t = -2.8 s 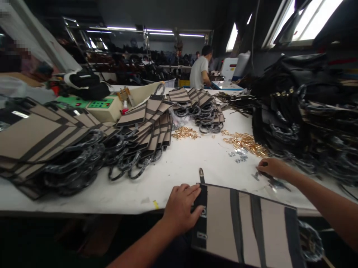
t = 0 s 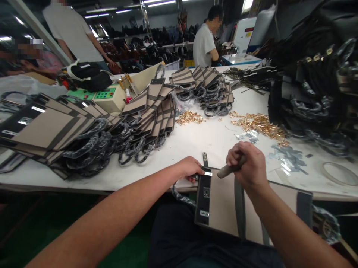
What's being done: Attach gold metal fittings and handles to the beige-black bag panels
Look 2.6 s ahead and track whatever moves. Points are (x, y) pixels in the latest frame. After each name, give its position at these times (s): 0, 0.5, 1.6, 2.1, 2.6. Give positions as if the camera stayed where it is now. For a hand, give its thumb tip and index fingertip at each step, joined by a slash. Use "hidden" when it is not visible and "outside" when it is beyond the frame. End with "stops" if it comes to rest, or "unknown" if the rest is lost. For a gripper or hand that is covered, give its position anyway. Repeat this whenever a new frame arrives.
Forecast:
dark metal hand tool: (232, 167) (225, 167) (199, 163) (211, 166) (211, 164)
right hand: (239, 144)/(239, 154) (235, 152)/(236, 161) (186, 160)/(195, 171) (207, 154)/(211, 168) (208, 153)/(213, 167)

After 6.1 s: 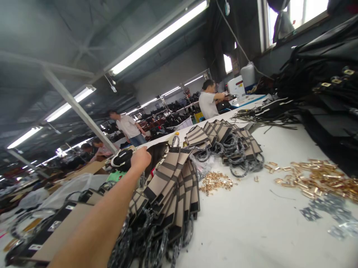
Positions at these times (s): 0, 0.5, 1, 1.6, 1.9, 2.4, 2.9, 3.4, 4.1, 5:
beige-black bag panel with handles: (157, 154) (154, 193) outside outside outside outside hidden outside hidden hidden
left hand: (145, 153)/(146, 149) (144, 250)/(161, 218) unknown

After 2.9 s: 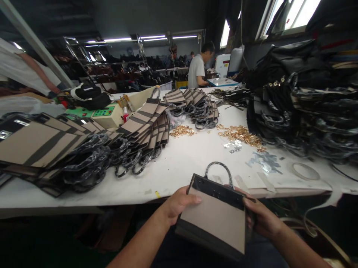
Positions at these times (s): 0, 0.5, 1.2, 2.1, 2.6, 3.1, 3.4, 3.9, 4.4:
dark metal hand tool: (250, 218) (243, 219) (250, 230) (251, 249) (245, 198) (221, 182) (225, 179) (230, 175) (236, 171)
left hand: (201, 200)/(204, 193) (204, 187)/(201, 169) (203, 185)/(205, 176) (208, 187)/(209, 188) (207, 185)/(208, 185) (207, 183)/(207, 183) (210, 194)/(208, 181) (207, 193)/(207, 180) (205, 195)/(207, 180)
right hand: (239, 196)/(227, 188) (231, 214)/(229, 220) (235, 206)/(235, 215) (231, 214)/(240, 235) (231, 192)/(227, 186) (215, 183)/(210, 180) (215, 185)/(210, 179) (212, 185)/(208, 180) (231, 171)/(227, 167)

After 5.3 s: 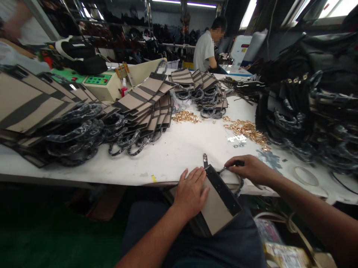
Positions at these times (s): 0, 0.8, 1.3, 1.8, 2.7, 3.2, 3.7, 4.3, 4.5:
dark metal hand tool: (239, 164) (213, 168) (214, 169) (217, 173) (224, 182) (226, 185) (241, 171) (228, 161) (223, 161)
small rectangular silver backing plate: (225, 167) (207, 174) (207, 172) (209, 172) stops
left hand: (208, 188)/(208, 173) (207, 185)/(207, 171) (205, 179)/(209, 171) (204, 174)/(209, 173) (209, 177)/(210, 175) stops
right hand: (230, 167)/(226, 169) (212, 172)/(206, 174) (211, 172)/(208, 173) (234, 145)/(235, 144) (222, 187)/(218, 190) (220, 187)/(220, 187) (226, 168)/(227, 171) (238, 140)/(238, 154) (231, 140)/(232, 153)

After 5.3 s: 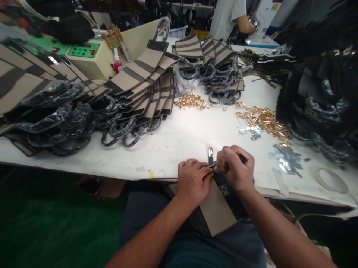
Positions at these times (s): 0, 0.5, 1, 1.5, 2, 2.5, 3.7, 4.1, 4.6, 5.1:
dark metal hand tool: (230, 162) (237, 170) (221, 185) (235, 174) (245, 166) (234, 168) (244, 173) (246, 171) stops
square silver backing plate: (224, 190) (224, 191) (224, 191) (224, 192) (225, 190) hidden (230, 196) (227, 192) (226, 190) hidden
left hand: (212, 175)/(214, 173) (212, 172)/(206, 176) unknown
right hand: (226, 149)/(232, 164) (233, 155)/(237, 171) (205, 177)/(212, 191) (236, 156)/(241, 175) (238, 153)/(243, 170) (234, 158)/(238, 174) (235, 161)/(239, 175) (235, 159)/(238, 172) (236, 157)/(241, 169) (236, 156)/(241, 169)

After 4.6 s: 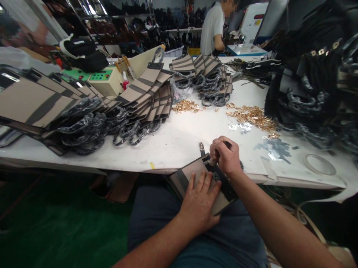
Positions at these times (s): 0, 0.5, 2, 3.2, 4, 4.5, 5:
beige-black bag panel with handles: (204, 186) (204, 186) (203, 187) (198, 185) (194, 190) (128, 207) (157, 182)
dark metal hand tool: (223, 149) (223, 150) (227, 167) (221, 171) (252, 236) (200, 173) (218, 155)
square silver backing plate: (215, 176) hidden (214, 176) hidden (207, 173) hidden hidden
left hand: (221, 216)/(221, 182) (221, 215)/(220, 181) (221, 217)/(220, 181) (220, 216)/(219, 182) (200, 218)/(209, 196) (77, 202)/(88, 178) (115, 176)/(127, 155)
right hand: (214, 140)/(219, 151) (214, 141)/(220, 150) (215, 157)/(222, 171) (217, 161)/(222, 174) (249, 213)/(237, 205) (177, 176)/(188, 146) (193, 116)/(198, 138)

